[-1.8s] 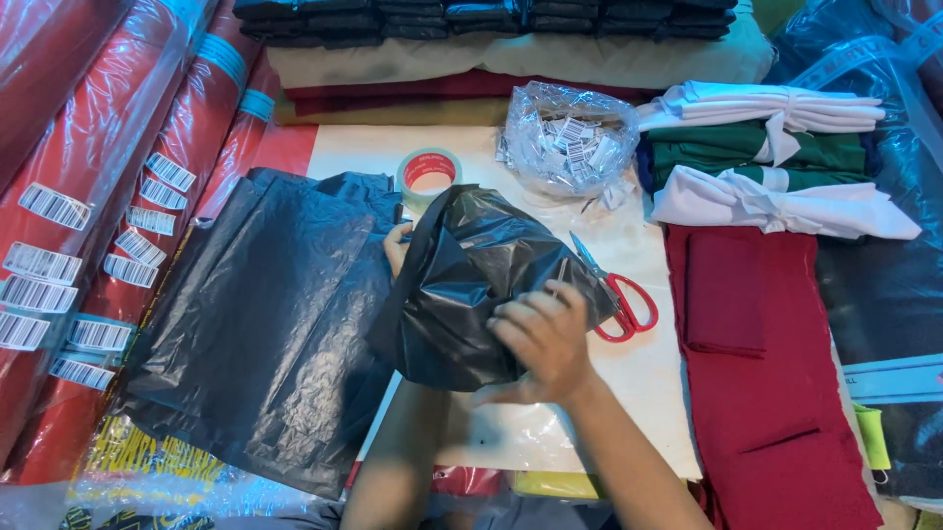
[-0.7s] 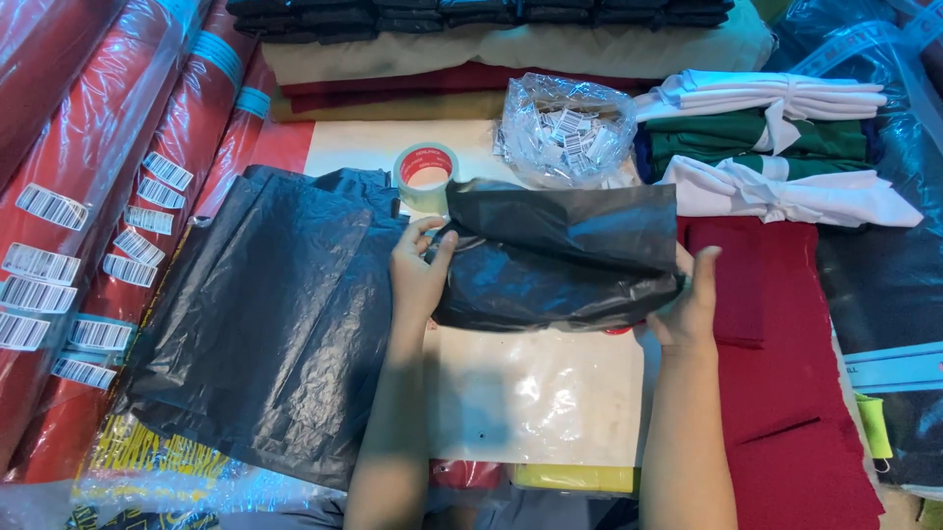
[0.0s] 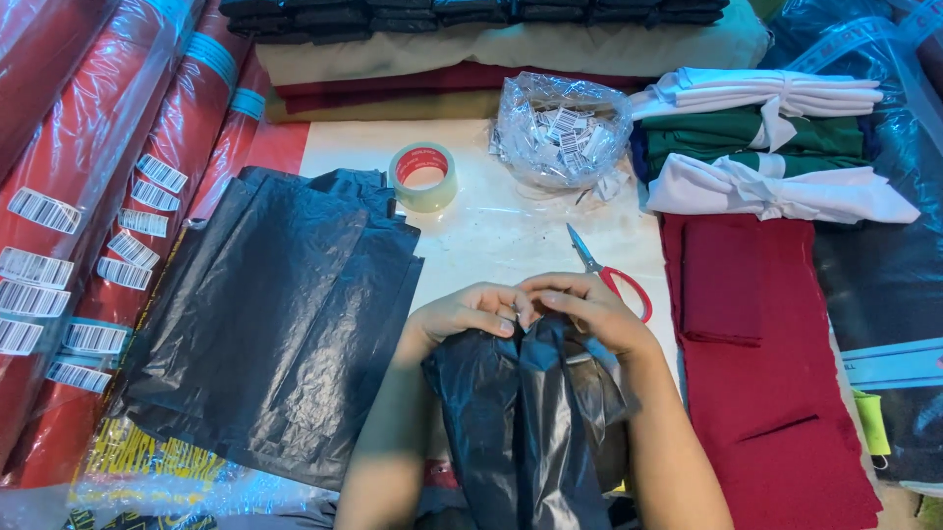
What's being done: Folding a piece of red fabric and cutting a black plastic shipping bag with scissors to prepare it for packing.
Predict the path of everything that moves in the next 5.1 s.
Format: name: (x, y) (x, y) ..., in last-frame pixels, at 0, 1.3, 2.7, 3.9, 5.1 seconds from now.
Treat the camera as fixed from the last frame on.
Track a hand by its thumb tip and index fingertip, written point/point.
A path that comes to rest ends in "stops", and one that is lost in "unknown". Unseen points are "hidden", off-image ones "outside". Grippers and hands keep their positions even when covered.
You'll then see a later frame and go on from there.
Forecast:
black plastic shipping bag: (523, 420) (520, 357) (521, 300) (485, 302) (413, 243)
roll of clear tape: (423, 175) (423, 175) (423, 175) (423, 175) (380, 132)
left hand: (519, 325)/(529, 321) (464, 265)/(476, 245) (446, 234)/(447, 223) (557, 240)/(519, 222) (515, 249)/(485, 207)
right hand: (545, 287)/(520, 283) (573, 290)/(563, 257) (613, 249)/(607, 249) (607, 252)/(601, 247) (592, 285)/(598, 257)

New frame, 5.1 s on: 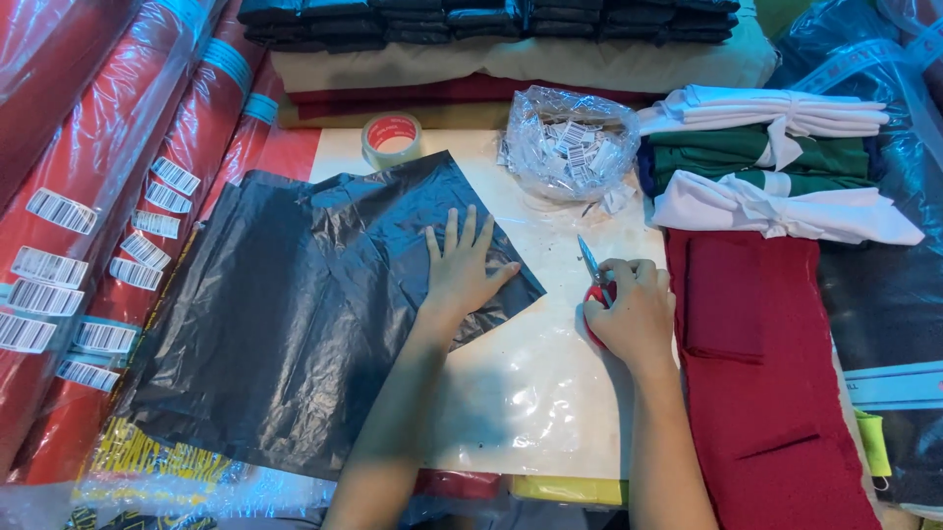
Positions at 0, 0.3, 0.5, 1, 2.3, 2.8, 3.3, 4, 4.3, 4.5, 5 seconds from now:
black plastic shipping bag: (420, 250) (417, 242) (417, 241) (391, 244) stops
red-handled scissors: (598, 284) (612, 280) (612, 280) (571, 273) (567, 283) (552, 280) (550, 279) (554, 283) (554, 281) (555, 282) (572, 267)
left hand: (521, 259)/(492, 217) (518, 256)/(497, 225) (532, 287)/(519, 245) (503, 247)/(488, 223) (506, 250)/(492, 225) (511, 254)/(494, 225) (514, 259)/(486, 222) (513, 260)/(484, 222) (511, 261)/(488, 222) (517, 269)/(508, 247) (494, 245)/(499, 242)
right hand: (596, 297)/(603, 269) (605, 292)/(625, 275) (604, 292)/(622, 281) (579, 297)/(585, 258) (566, 307)/(569, 266) (550, 296)/(556, 262) (548, 291)/(555, 267) (559, 304)/(557, 272) (555, 292)/(559, 271) (554, 294)/(560, 270) (578, 280)/(582, 254)

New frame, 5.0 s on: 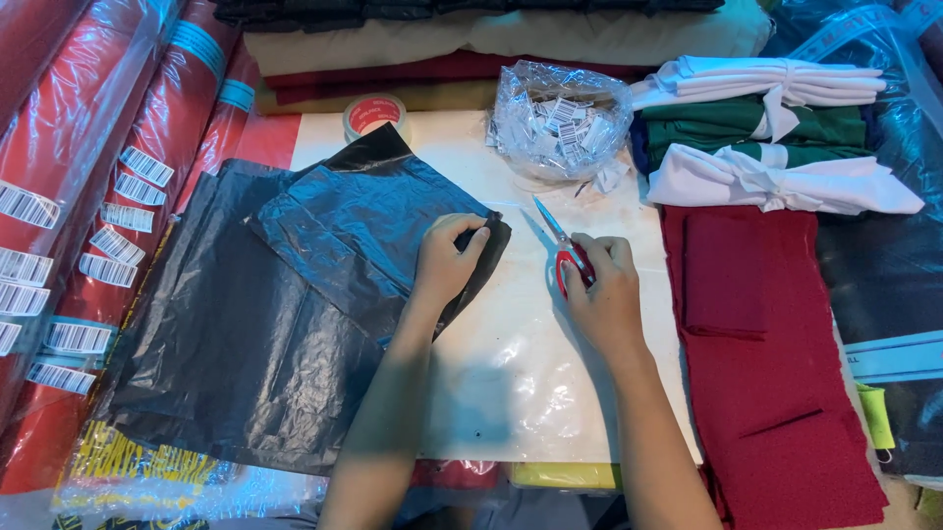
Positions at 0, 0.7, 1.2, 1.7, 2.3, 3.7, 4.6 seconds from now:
black plastic shipping bag: (380, 231) (394, 216) (399, 220) (413, 219) (425, 218) (448, 234) (451, 235)
red-handled scissors: (564, 249) (521, 295) (521, 287) (542, 289) (546, 281) (536, 274) (541, 273)
left hand: (483, 229)/(489, 227) (472, 203)/(469, 195) (494, 218)/(492, 211) (514, 237)/(522, 235) (514, 246)/(518, 249) (525, 247)/(519, 236) (532, 265)/(530, 208)
right hand: (571, 262)/(575, 235) (527, 308)/(487, 291) (501, 285)/(492, 281) (527, 281)/(524, 272) (528, 287)/(535, 261) (533, 287)/(538, 249) (534, 285)/(548, 251)

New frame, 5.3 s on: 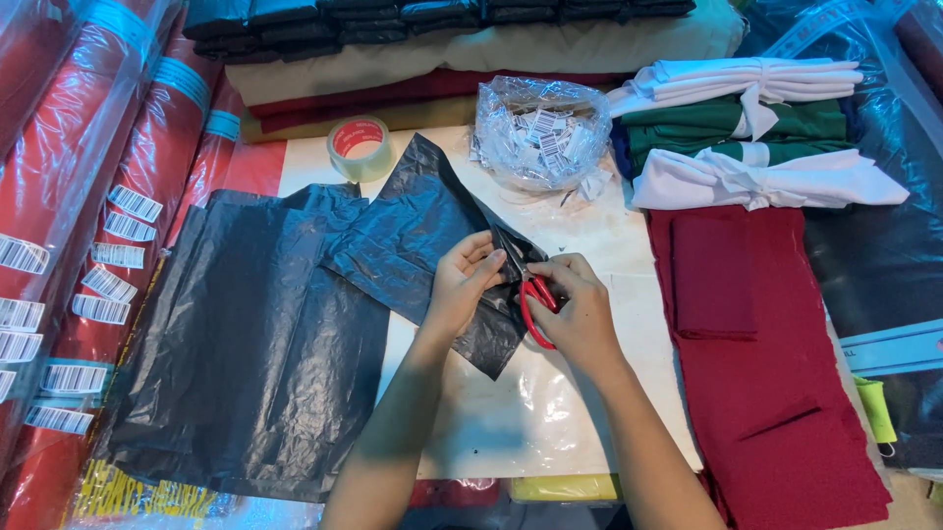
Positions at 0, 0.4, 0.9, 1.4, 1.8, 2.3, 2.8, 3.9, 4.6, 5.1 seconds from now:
black plastic shipping bag: (435, 250) (424, 258) (425, 215) (443, 229) (484, 254) (485, 214) (514, 186) (522, 184) (491, 138) (497, 140)
red-handled scissors: (530, 287) (526, 288) (555, 280) (579, 269) (608, 262) (617, 282) (610, 250) (546, 247) (510, 293) (512, 284)
left hand: (500, 254)/(493, 231) (476, 253)/(475, 211) (422, 245)/(412, 251) (395, 251)/(431, 240) (373, 248)/(436, 232) (432, 263)/(437, 249) (454, 243)/(415, 199) (507, 304)/(516, 249) (473, 245)/(411, 182) (488, 255)/(421, 186)
right hand: (529, 302)/(529, 266) (520, 318)/(519, 273) (546, 255)/(541, 261) (551, 266)/(572, 252) (579, 256)/(600, 247) (582, 269)/(606, 264) (588, 235)/(603, 224) (544, 258)/(551, 221) (514, 323)/(507, 276) (509, 307)/(507, 266)

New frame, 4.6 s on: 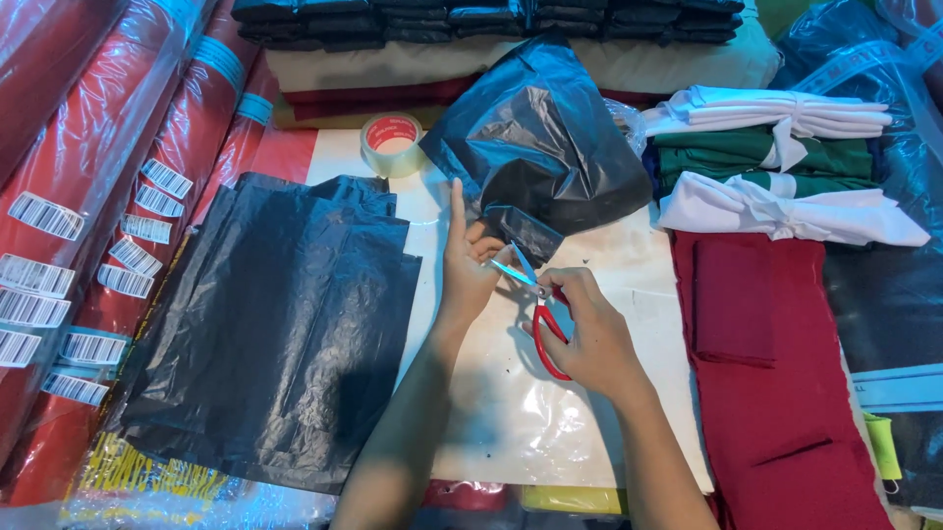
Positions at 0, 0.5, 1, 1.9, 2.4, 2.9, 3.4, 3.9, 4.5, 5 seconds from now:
black plastic shipping bag: (533, 147) (542, 150) (558, 158) (560, 163) (556, 166) (558, 169) (558, 167) (539, 169) (505, 170) (511, 170)
red-handled scissors: (541, 302) (544, 293) (544, 287) (546, 285) (549, 294) (551, 291) (553, 295) (546, 290) (552, 270) (549, 269)
left hand: (504, 251)/(450, 183) (518, 262)/(460, 188) (527, 268)/(470, 191) (522, 269)/(467, 198) (522, 272)/(475, 197) (522, 272)/(477, 198) (521, 260)/(472, 193) (501, 253)/(446, 190) (460, 224)/(421, 188) (474, 225)/(440, 183)
right hand: (542, 331)/(540, 284) (539, 315)/(540, 274) (543, 302)/(546, 267) (551, 296)/(550, 265) (528, 314)/(542, 271) (553, 305)/(554, 270) (548, 304)/(549, 273) (530, 302)/(533, 275) (557, 281)/(544, 248) (556, 278)/(544, 250)

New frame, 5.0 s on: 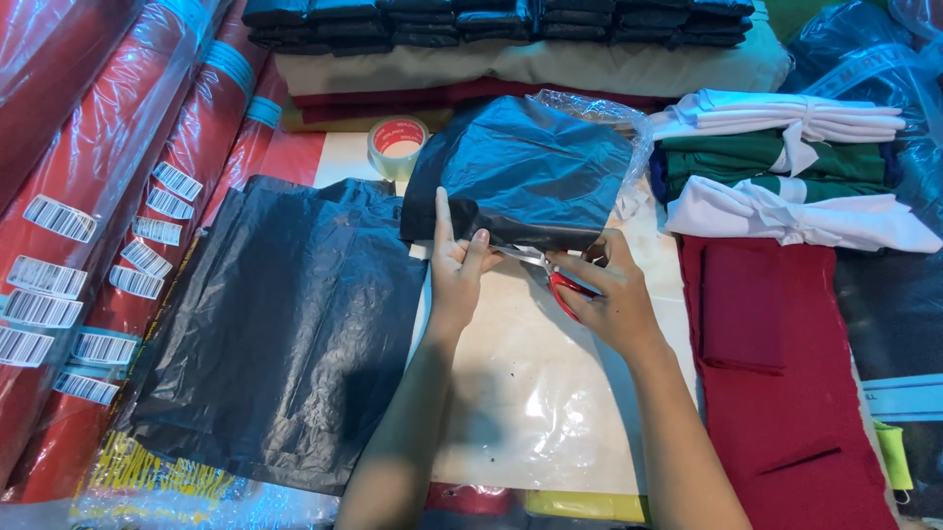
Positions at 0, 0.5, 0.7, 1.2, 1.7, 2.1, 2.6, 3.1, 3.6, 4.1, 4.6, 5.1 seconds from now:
black plastic shipping bag: (516, 174) (521, 177) (521, 177) (521, 177) (519, 180) (520, 181) (512, 177) (523, 187) (522, 191) (532, 193) (530, 191) (508, 200)
red-handled scissors: (553, 274) (547, 276) (542, 276) (540, 281) (543, 282) (546, 274) (560, 282) (608, 255) (604, 251) (616, 257) (614, 257) (560, 268)
left hand: (478, 229)/(445, 187) (496, 238)/(449, 193) (497, 240)/(450, 195) (480, 233)/(450, 194) (471, 234)/(453, 194) (471, 231)/(454, 193) (462, 228)/(448, 188) (504, 247)/(498, 214) (507, 247)/(492, 211) (531, 271)/(515, 223) (450, 256)/(400, 207) (420, 216)/(391, 222)
right hand: (560, 283)/(548, 255) (554, 289)/(543, 263) (551, 291)/(538, 264) (546, 290)/(532, 260) (546, 289)/(535, 260) (560, 284)/(548, 263) (558, 301)/(556, 243) (587, 251)/(593, 223) (585, 253)/(606, 221) (622, 241)/(605, 220) (619, 245)/(610, 214) (548, 283)/(557, 239)

